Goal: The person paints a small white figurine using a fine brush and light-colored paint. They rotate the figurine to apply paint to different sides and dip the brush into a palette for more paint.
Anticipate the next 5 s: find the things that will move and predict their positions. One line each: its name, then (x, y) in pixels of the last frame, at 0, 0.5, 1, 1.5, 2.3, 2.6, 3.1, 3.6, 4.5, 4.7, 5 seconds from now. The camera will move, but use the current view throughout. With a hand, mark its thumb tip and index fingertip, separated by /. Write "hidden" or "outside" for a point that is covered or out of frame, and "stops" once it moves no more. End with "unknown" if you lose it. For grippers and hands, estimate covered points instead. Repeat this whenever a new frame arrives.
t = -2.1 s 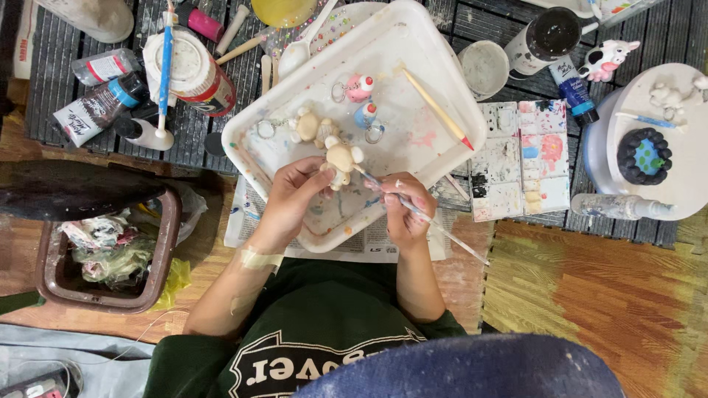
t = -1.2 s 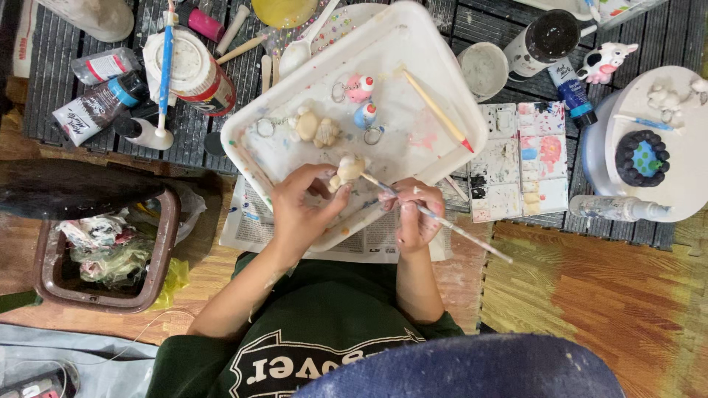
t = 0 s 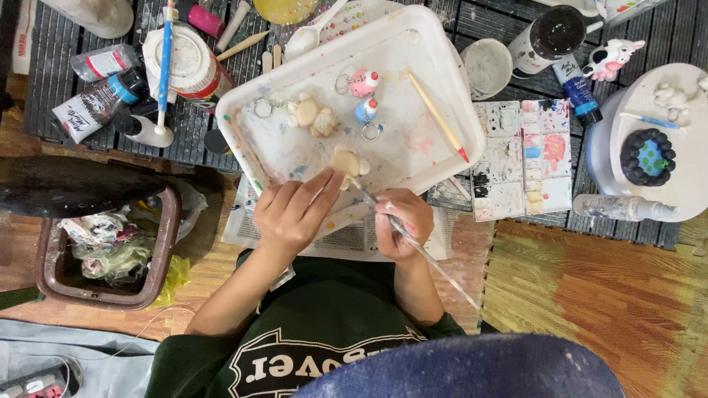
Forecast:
small cream and white figurine keychain: (346, 165) (347, 166) (351, 170) (358, 180) (357, 180) (357, 180) (357, 181) (361, 189) (362, 191) stops
long fine paintbrush: (413, 242) (417, 240) (434, 235) (446, 240) (458, 241) (460, 242) (477, 237) (458, 230) (478, 236) (455, 232) (477, 225)
left hand: (331, 184)/(335, 171) (333, 184)/(337, 171) (324, 190)/(338, 175) (322, 197)/(351, 191) (315, 192)/(350, 188) (321, 195)/(349, 188) (324, 198)/(348, 189) (330, 204)/(353, 201) (330, 204)/(356, 201) stops
right hand: (382, 208)/(387, 205) (381, 209)/(384, 204) (408, 207)/(409, 203) (402, 207)/(408, 200) (407, 210)/(410, 202) (411, 209)/(412, 201) (428, 219)/(424, 210) (416, 205)/(419, 194) (419, 211)/(411, 208) (410, 202)/(407, 195) (425, 199)/(418, 194)

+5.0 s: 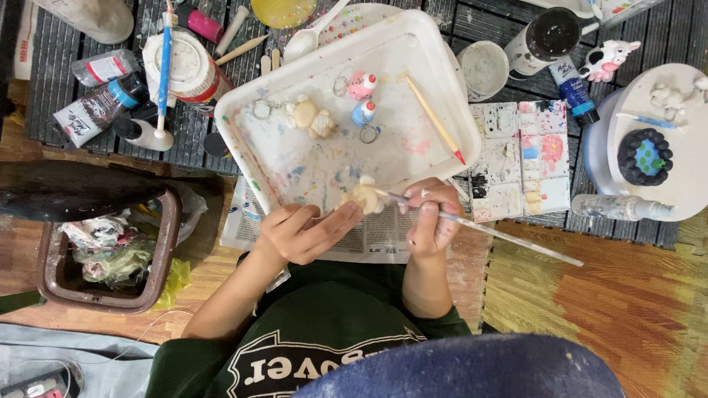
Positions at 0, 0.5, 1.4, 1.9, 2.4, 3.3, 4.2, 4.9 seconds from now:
small cream and white figurine keychain: (364, 198) (364, 197) (321, 146) (342, 153) (354, 170) (354, 180) stops
long fine paintbrush: (477, 227) (471, 231) (441, 198) (395, 209) (449, 202) (463, 199) (435, 183) (460, 230)
left hand: (333, 205)/(359, 208) (334, 206)/(350, 202) (305, 161)/(307, 147) (328, 161)/(333, 152) (338, 178)/(343, 160) (340, 185)/(347, 170) (339, 185)/(346, 168) (339, 185)/(341, 163)
right hand: (425, 201)/(417, 196) (430, 210)/(422, 203) (415, 174)/(411, 172) (369, 185)/(385, 180) (418, 166)/(438, 169) (448, 179)/(427, 171) (433, 173)/(426, 173) (417, 204)/(412, 196)

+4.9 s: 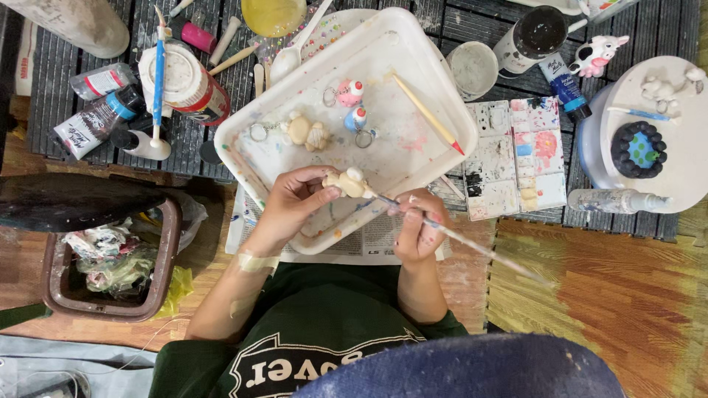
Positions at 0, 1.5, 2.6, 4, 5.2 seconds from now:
long fine paintbrush: (456, 235) (390, 215) (412, 221) (389, 216) (395, 212)
right hand: (413, 210)/(408, 203) (385, 187)/(396, 180) (399, 182)/(406, 176) (360, 188)/(377, 182) (372, 185)/(390, 183)

